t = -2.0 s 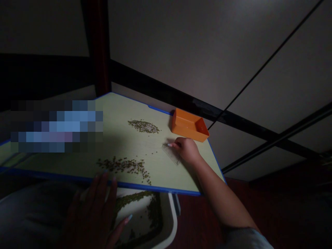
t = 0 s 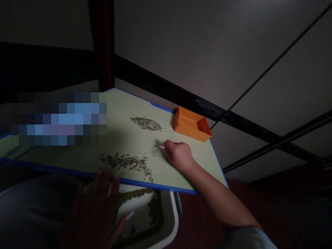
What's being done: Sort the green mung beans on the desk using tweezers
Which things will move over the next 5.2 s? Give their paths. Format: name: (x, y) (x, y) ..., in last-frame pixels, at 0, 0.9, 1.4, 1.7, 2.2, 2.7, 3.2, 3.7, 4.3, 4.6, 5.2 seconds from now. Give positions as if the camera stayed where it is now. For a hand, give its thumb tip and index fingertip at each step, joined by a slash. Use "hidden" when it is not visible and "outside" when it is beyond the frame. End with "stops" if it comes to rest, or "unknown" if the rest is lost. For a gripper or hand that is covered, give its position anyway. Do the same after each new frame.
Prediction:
clear plastic protractor: (160, 152) (161, 164) (183, 148) (176, 147) (174, 148) (167, 146) (164, 156) (167, 165) (173, 168) (170, 175) (177, 180)
right hand: (163, 147)/(167, 148) (159, 158)/(162, 161) (183, 137)/(185, 140) (179, 140)/(181, 144) (177, 141)/(180, 145) (170, 142)/(173, 143) (164, 151)/(168, 151) (163, 159)/(166, 158) (168, 160)/(173, 163) (167, 167)/(175, 173) (171, 172)/(178, 176)

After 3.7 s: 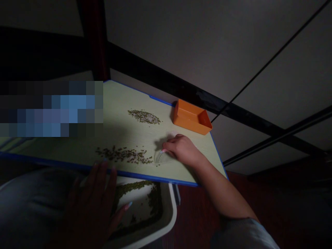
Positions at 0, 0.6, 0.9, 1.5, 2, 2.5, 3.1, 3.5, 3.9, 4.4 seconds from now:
clear plastic protractor: (165, 158) (171, 161) (168, 167) (175, 173) (175, 171) (168, 169) (165, 169) (163, 164) (168, 156) (176, 153)
right hand: (161, 151)/(165, 151) (166, 153)/(172, 156) (165, 160)/(173, 165) (170, 164)/(176, 169) (170, 163)/(176, 168) (164, 162)/(173, 166) (162, 161)/(170, 166) (161, 156)/(166, 158) (168, 149)/(173, 152) (175, 146)/(181, 151)

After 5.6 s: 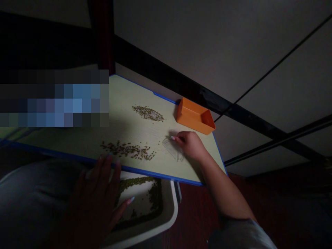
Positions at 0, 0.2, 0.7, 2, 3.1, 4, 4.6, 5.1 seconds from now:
clear plastic protractor: (173, 147) (174, 143) (169, 150) (170, 139) (160, 133) (154, 144) (164, 152) (172, 151)
right hand: (174, 138)/(178, 144) (174, 135)/(178, 142) (169, 143)/(175, 150) (174, 130)/(176, 134) (167, 134)/(165, 125) (162, 143)/(156, 139) (169, 148)/(166, 146) (177, 149)/(176, 147)

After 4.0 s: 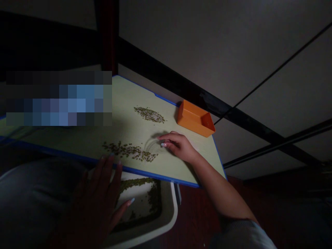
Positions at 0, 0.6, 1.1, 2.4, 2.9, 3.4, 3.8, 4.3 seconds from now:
clear plastic protractor: (155, 145) (165, 154) (173, 153) (173, 153) (173, 154) (171, 154) (171, 156) (177, 157)
right hand: (163, 144)/(157, 140) (170, 150)/(166, 148) (178, 150)/(177, 149) (177, 150)/(176, 149) (177, 152)/(175, 151) (175, 152)/(173, 150) (174, 153)/(173, 152) (180, 155)/(179, 153)

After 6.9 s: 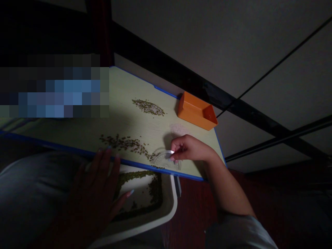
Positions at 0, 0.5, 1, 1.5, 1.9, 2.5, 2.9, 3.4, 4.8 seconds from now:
clear plastic protractor: (167, 160) (165, 161) (166, 158) (170, 149) (174, 142) (166, 147) (172, 149) stops
right hand: (171, 163)/(175, 158) (169, 163)/(172, 158) (171, 160)/(176, 154) (174, 152)/(179, 148) (177, 143)/(182, 141) (170, 149)/(175, 146) (176, 150)/(181, 147) stops

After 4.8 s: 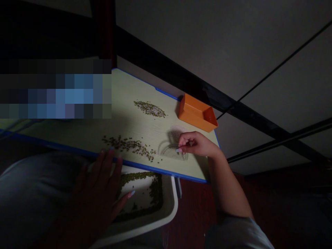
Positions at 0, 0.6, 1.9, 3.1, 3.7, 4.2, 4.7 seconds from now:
clear plastic protractor: (174, 152) (175, 155) (169, 143) (166, 145) (167, 148) (173, 155) (169, 155)
right hand: (178, 153)/(182, 149) (179, 155)/(183, 152) (174, 143)/(178, 143) (172, 144)/(173, 144) (171, 147)/(173, 146) (177, 155)/(182, 154) (172, 156)/(178, 155)

